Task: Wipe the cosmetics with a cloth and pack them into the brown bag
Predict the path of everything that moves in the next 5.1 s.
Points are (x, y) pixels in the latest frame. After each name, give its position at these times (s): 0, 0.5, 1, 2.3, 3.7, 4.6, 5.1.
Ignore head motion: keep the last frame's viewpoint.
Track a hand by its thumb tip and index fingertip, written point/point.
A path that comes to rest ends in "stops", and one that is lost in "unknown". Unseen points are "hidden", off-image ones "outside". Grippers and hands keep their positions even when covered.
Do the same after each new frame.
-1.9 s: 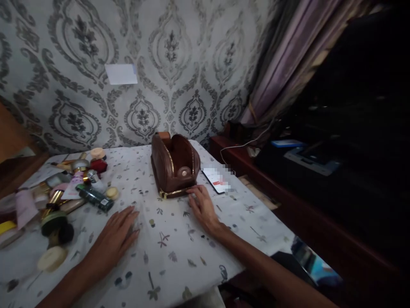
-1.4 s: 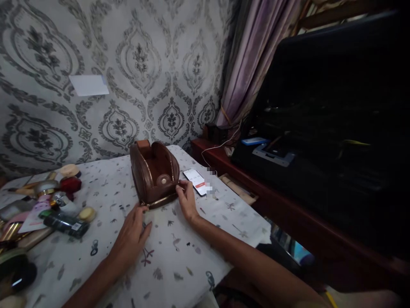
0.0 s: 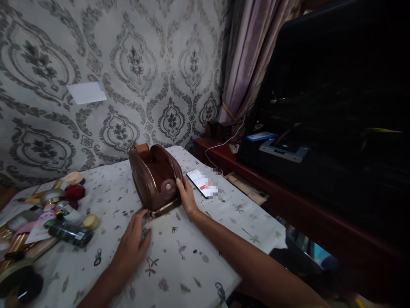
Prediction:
right hand: (177, 179)/(175, 180) (178, 180)/(174, 180) (176, 178)/(175, 175) (89, 239)/(77, 234) (98, 224)/(91, 221) (94, 222)/(88, 225) (93, 221)/(87, 229)

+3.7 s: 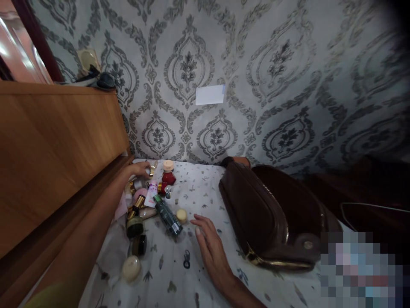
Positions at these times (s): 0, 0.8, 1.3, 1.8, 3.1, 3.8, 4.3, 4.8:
left hand: (148, 178)/(150, 170) (154, 178)/(157, 169) (154, 174)/(154, 164) (171, 177)/(166, 174) unknown
right hand: (198, 231)/(190, 221) (197, 228)/(188, 225) (198, 228)/(187, 228) (198, 227)/(188, 229) (196, 228)/(187, 229) (195, 228)/(187, 229) (196, 228)/(187, 228) (198, 226)/(189, 226)

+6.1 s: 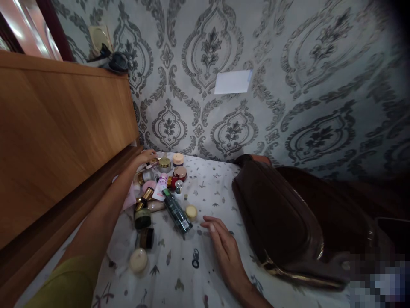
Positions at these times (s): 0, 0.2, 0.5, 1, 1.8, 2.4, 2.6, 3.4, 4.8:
square gold compact with glitter lid: (148, 158) (148, 158) (148, 158) hidden hidden (221, 240) (238, 286) outside outside
white cloth: (122, 243) (122, 243) (122, 243) (122, 243) (122, 243) (122, 243) (122, 243) (113, 259) (180, 239)
left hand: (158, 155)/(157, 153) (157, 153)/(156, 151) (150, 144)/(150, 144) unknown
right hand: (210, 226)/(199, 226) (210, 226)/(200, 225) (210, 225)/(200, 225) (210, 225)/(200, 227) (210, 225)/(200, 226) (233, 226)/(209, 211) (245, 246)/(217, 237) (246, 255)/(213, 261) (243, 255)/(208, 260)

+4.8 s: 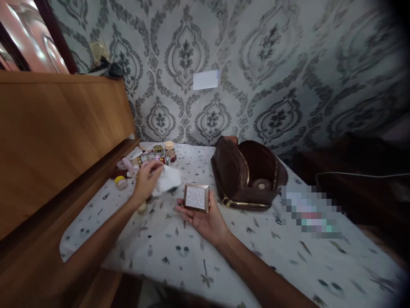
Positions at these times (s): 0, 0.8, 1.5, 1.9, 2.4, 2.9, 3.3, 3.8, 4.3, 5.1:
square gold compact with glitter lid: (196, 198) (194, 205) (196, 202) (197, 201) (200, 211) (199, 202) (201, 200) (203, 194) (209, 194) (201, 200)
white cloth: (167, 180) (175, 194) (166, 187) (158, 192) (201, 191) (191, 191) (197, 190) (212, 209) (204, 204) (186, 187)
dark green bottle: (165, 175) (165, 175) (171, 183) (156, 179) (154, 188) stops
left hand: (162, 167)/(164, 166) (178, 187)/(180, 189) (166, 183)/(173, 180) (158, 185)/(162, 182) (203, 190)/(207, 187) (190, 185)/(197, 181) (195, 194)/(202, 181) (204, 212)/(215, 214) (197, 204)/(205, 207) (187, 185)/(187, 182)
right hand: (207, 190)/(185, 194) (201, 191)/(182, 198) (204, 191)/(183, 195) (206, 190)/(185, 194) (200, 192)/(189, 196) (207, 191)/(190, 196) (210, 191)/(195, 192) (213, 189)/(197, 188) (217, 186)/(205, 185) (207, 189)/(193, 192)

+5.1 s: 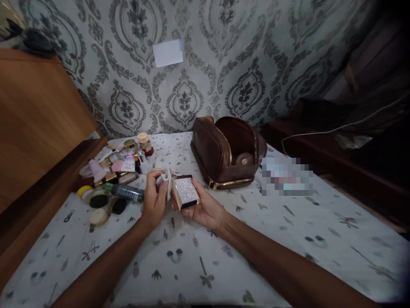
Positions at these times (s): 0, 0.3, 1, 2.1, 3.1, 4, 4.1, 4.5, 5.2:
square gold compact with glitter lid: (185, 192) (188, 187) (187, 190) (185, 197) (187, 186) (188, 181) (188, 182) (190, 188) (190, 178)
white cloth: (165, 182) (171, 188) (181, 195) (168, 202) (167, 194) (187, 201) (184, 200) (177, 184) (174, 204)
left hand: (165, 180)/(165, 175) (174, 187)/(175, 182) (179, 197)/(183, 193) (179, 192)/(174, 196) (171, 180)/(172, 186) (179, 200)/(193, 206) (176, 198)/(188, 206) (170, 189)/(178, 180) (175, 185)/(170, 195)
right hand: (189, 177)/(175, 186) (191, 175)/(181, 181) (191, 176)/(180, 182) (176, 220)/(184, 170) (194, 179)/(186, 177) (194, 175)/(185, 179) (195, 174)/(187, 178) (193, 178)/(188, 176) (196, 172)/(191, 174)

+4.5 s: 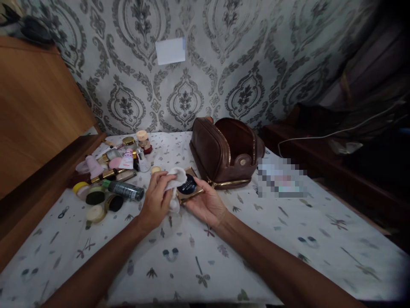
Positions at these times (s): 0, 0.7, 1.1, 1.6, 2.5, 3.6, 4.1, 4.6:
square gold compact with glitter lid: (188, 187) (189, 176) (182, 184) (189, 175) (192, 178) (187, 176) (190, 179) (191, 177)
white cloth: (176, 182) (172, 202) (163, 188) (171, 183) (166, 180) (177, 193) (182, 201) (182, 203)
left hand: (169, 187)/(177, 178) (174, 183)/(168, 193) (165, 176)/(162, 179) (176, 190)/(170, 175) (166, 178)/(166, 177) (176, 189)/(175, 187) (183, 195)/(180, 193) (188, 197)/(181, 197)
right hand: (192, 177)/(187, 175) (195, 171)/(190, 173) (187, 176)/(179, 179) (198, 171)/(187, 172) (199, 171)/(188, 174) (199, 169)/(196, 169) (184, 185)/(194, 164) (192, 178)/(195, 159)

